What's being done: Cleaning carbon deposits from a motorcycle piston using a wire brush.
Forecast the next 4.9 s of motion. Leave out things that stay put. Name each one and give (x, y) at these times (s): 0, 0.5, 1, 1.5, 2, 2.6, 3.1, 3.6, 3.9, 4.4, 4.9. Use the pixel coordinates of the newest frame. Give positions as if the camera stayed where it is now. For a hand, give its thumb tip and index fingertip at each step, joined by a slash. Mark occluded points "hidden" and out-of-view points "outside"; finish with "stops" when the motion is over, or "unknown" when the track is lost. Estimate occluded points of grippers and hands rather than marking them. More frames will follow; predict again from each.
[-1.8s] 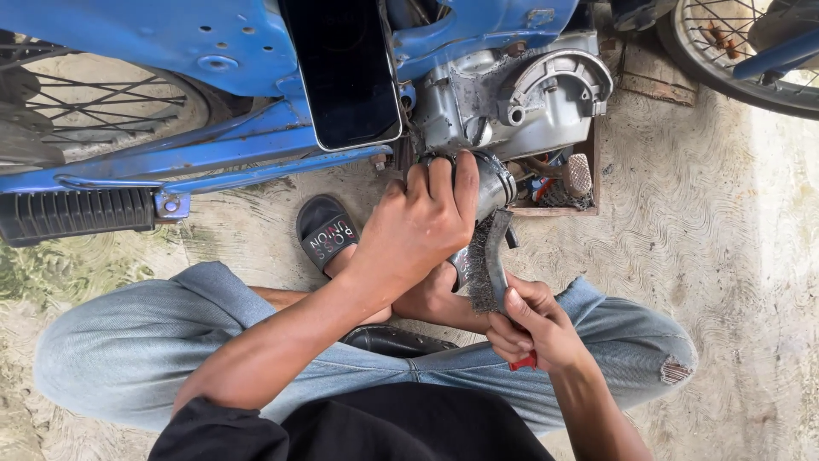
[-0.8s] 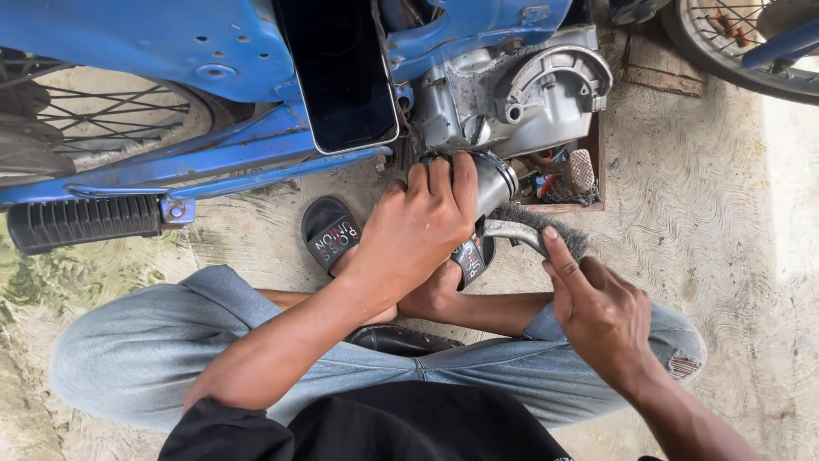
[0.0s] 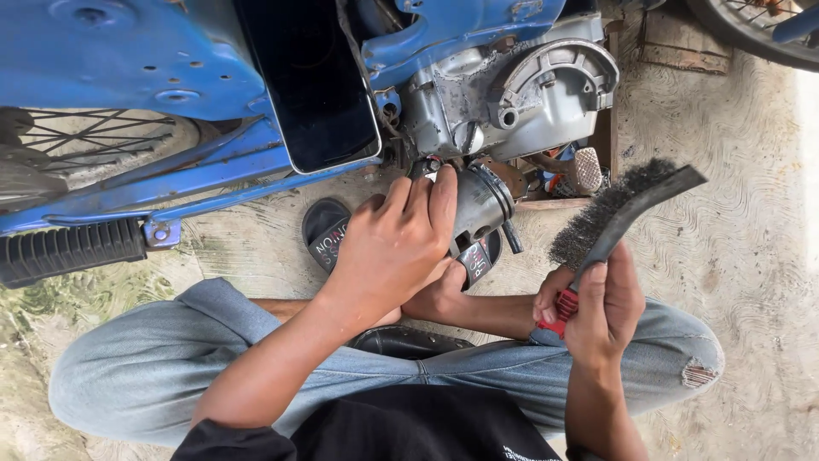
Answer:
wire brush with red handle: (605, 233) (570, 186) (550, 188) (548, 189) (528, 238) (544, 246) outside (689, 277) (644, 276) (604, 263) (786, 232)
left hand: (424, 217)/(439, 161) (433, 225)/(438, 169) (427, 218)/(435, 172) (427, 214)/(434, 179) (429, 213)/(434, 177) (432, 213)/(437, 167) (428, 227)/(432, 173) (441, 244)/(440, 168) (444, 242)/(442, 165) (435, 234)/(441, 165) (435, 226)/(439, 169)
right hand: (598, 266)/(590, 223) (551, 224)/(547, 200) (527, 225)/(530, 206) (536, 231)/(520, 209) (517, 282)/(538, 251) (542, 311)/(552, 261) outside unknown

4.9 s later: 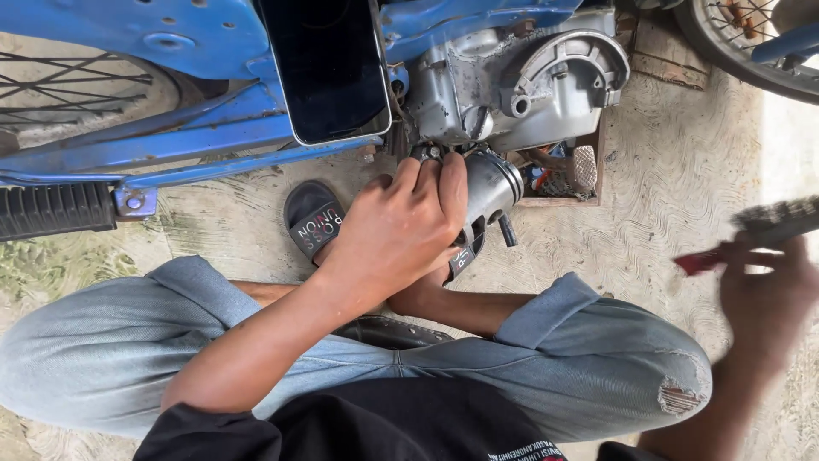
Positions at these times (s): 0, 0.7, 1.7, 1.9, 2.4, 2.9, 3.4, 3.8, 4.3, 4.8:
wire brush with red handle: (761, 236) (494, 231) (563, 212) (552, 263) (538, 268) (490, 223) (542, 196) (495, 228) (504, 242) (540, 206)
left hand: (434, 207)/(444, 146) (435, 200)/(438, 142) (429, 208)/(438, 151) (433, 210)/(443, 146) (435, 203)/(447, 144) (454, 210)/(446, 138) (448, 205)/(442, 143) (450, 208)/(442, 142) (455, 208)/(443, 144) (444, 208)/(445, 143)
right hand: (737, 236)/(750, 226) (504, 264)/(521, 219) (574, 288)/(585, 189) (579, 365)/(582, 228) (537, 354)/(544, 252) (526, 255)/(525, 209) (540, 228)/(528, 215) (513, 246)/(516, 231) (525, 248)/(519, 244) (537, 233)/(538, 220)

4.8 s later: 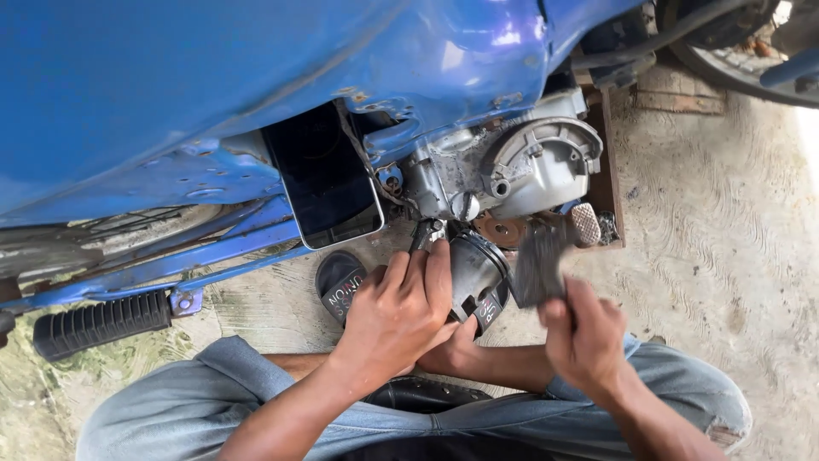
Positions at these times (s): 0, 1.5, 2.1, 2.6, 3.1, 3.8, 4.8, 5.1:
wire brush with red handle: (541, 269) (539, 253) (529, 256) (507, 295) (546, 261) (577, 258) (567, 276) (571, 261)
right hand: (540, 296)/(541, 282) (551, 287)/(548, 285) (546, 288)/(541, 277) (538, 305)/(537, 282) (552, 292)/(551, 269) (571, 291)/(567, 274) (567, 306)/(559, 294) (570, 289)/(561, 274)

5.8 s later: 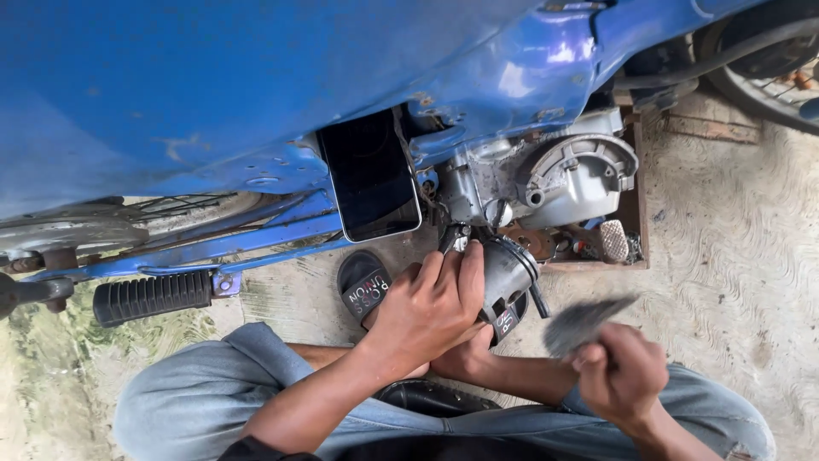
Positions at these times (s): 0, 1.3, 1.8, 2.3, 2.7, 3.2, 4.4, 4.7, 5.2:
wire brush with red handle: (582, 327) (576, 296) (536, 302) (561, 296) (564, 339) (569, 254) (554, 317) (570, 323) (577, 293)
left hand: (465, 283)/(469, 240) (478, 289)/(466, 248) (480, 290)/(465, 248) (472, 285)/(466, 244) (464, 283)/(468, 241) (465, 287)/(467, 244) (469, 285)/(466, 244) (474, 287)/(467, 242) (476, 289)/(466, 246)
right hand: (578, 333)/(573, 322) (574, 318)/(573, 319) (550, 324)/(553, 314) (568, 318)/(565, 316) (571, 334)/(575, 336) (579, 293)/(576, 300) (573, 320)/(573, 326) (572, 324)/(574, 327) (573, 307)/(570, 321)

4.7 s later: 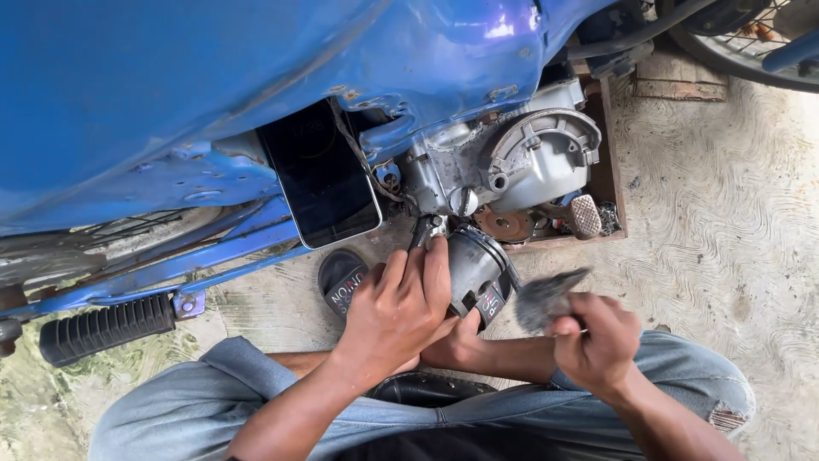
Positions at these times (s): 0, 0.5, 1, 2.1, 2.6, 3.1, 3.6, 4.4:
wire brush with red handle: (548, 301) (552, 270) (534, 249) (533, 246) (503, 217) (510, 236) (532, 252) (482, 212)
left hand: (446, 276)/(433, 231) (448, 278)/(432, 235) (444, 275)/(432, 233) (445, 287)/(432, 231) (445, 285)/(433, 233) (463, 282)/(430, 236) (446, 280)/(431, 237) (438, 289)/(427, 229)
right hand: (549, 302)/(553, 304) (548, 285)/(549, 299) (542, 272)/(538, 290) (547, 278)/(556, 284) (532, 241)/(548, 243) (527, 273)/(552, 278) (553, 290)/(569, 298) (520, 238)/(551, 231)

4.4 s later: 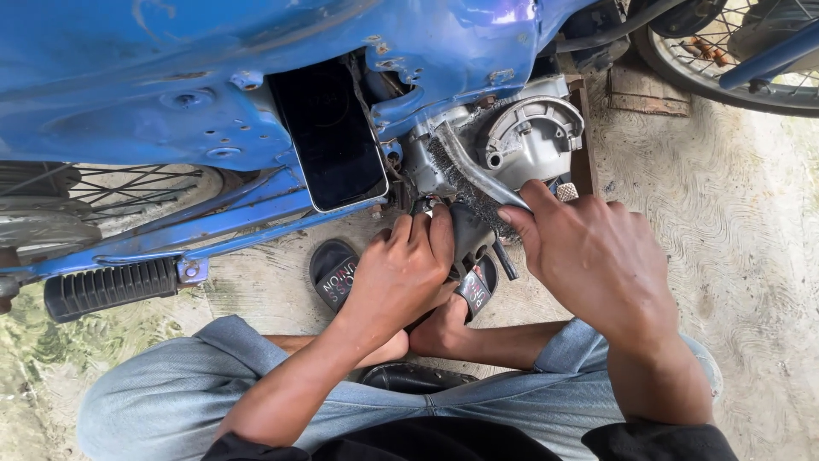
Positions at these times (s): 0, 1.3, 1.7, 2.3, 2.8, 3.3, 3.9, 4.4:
wire brush with red handle: (481, 183) (516, 195) (528, 240) (528, 224) (529, 236) (489, 280) (499, 280) (514, 277)
left hand: (437, 262)/(431, 200) (441, 248)/(435, 205) (440, 258)/(437, 206) (435, 247)/(436, 204) (433, 246)/(436, 205) (443, 241)/(439, 199) (446, 263)/(440, 189) (464, 247)/(433, 206)
right hand: (515, 204)/(541, 202) (526, 230)/(542, 246) (530, 266)/(540, 284) (531, 253)/(541, 271) (534, 262)/(543, 276) (484, 286)/(493, 288) (502, 293)/(503, 303) (522, 307)/(520, 319)

